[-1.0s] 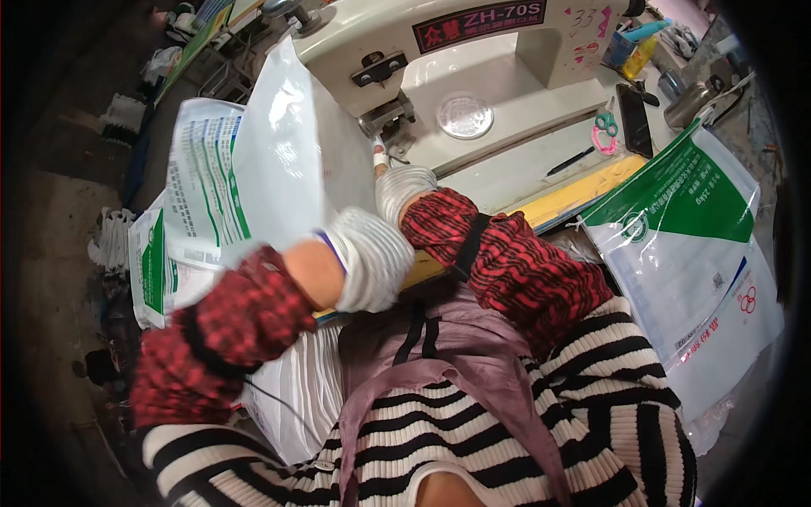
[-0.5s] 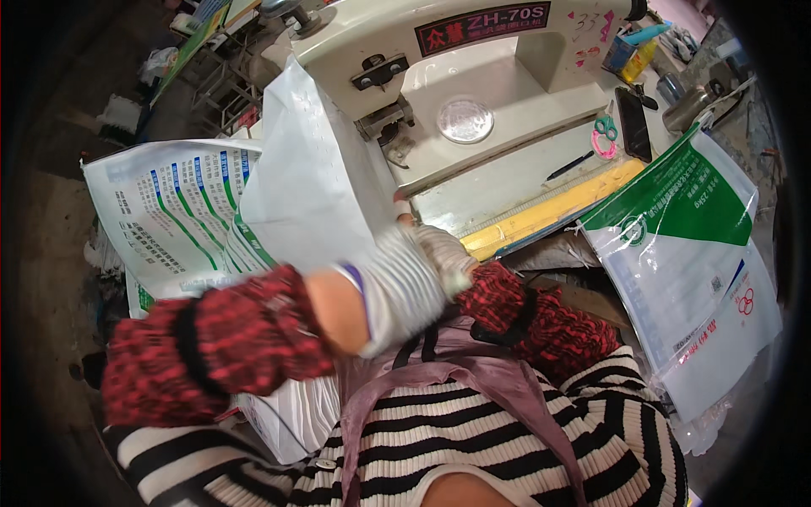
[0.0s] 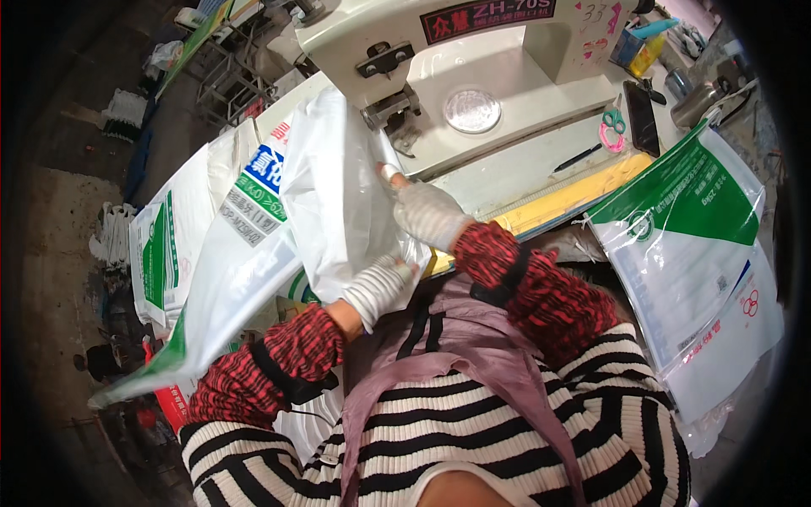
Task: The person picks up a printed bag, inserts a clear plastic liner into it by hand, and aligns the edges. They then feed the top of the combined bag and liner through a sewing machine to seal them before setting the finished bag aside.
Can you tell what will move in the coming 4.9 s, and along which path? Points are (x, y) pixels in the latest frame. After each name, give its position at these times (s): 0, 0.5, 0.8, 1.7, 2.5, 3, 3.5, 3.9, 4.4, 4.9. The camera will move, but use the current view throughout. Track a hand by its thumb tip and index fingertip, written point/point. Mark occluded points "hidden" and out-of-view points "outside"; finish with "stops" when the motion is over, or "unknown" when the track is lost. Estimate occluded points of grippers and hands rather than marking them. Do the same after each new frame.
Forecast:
white printed woven bag with clear liner: (260, 234) (236, 231) (236, 214) (239, 224) (262, 225) (234, 165) (211, 177) (193, 181) (208, 241) (231, 263)
left hand: (408, 250)/(412, 256) (357, 246)/(348, 218) (383, 227)/(385, 193) (390, 212)/(380, 210) (436, 301)/(432, 296) (381, 187)/(377, 185) (395, 234)/(404, 226) (205, 242)/(218, 237) (261, 291)/(246, 274) (258, 339)/(276, 318)
right hand: (403, 208)/(395, 170) (400, 261)/(398, 254) (412, 268)/(413, 256) (412, 276)/(413, 260) (412, 237)/(422, 226) (401, 191)/(412, 213) (294, 220)/(302, 189) (298, 146)/(296, 140) (320, 310)/(318, 300) (318, 390)/(304, 379)

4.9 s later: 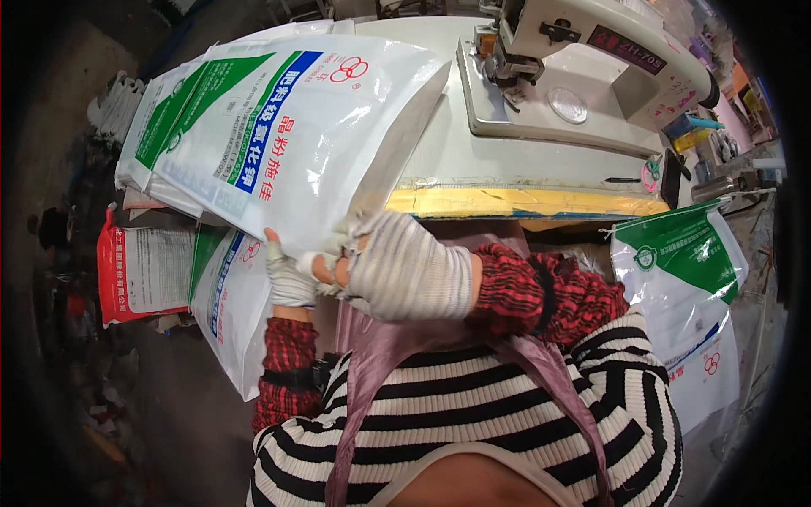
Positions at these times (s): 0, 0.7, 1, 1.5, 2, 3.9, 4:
white printed woven bag with clear liner: (281, 133) (291, 170) (286, 179) (277, 181) (284, 174) (234, 286) (235, 288)
left hand: (272, 226)/(297, 213) (294, 307)/(292, 302) (278, 304)/(291, 312) (295, 316)/(306, 311) (311, 315)/(317, 313) (222, 387)/(231, 388) (225, 385)/(232, 387)
right hand: (353, 289)/(338, 273) (443, 122)/(446, 112) (420, 142)/(426, 135) (393, 128)/(403, 121) (455, 183)/(456, 159) (328, 241)/(332, 238) (333, 241)/(336, 239)

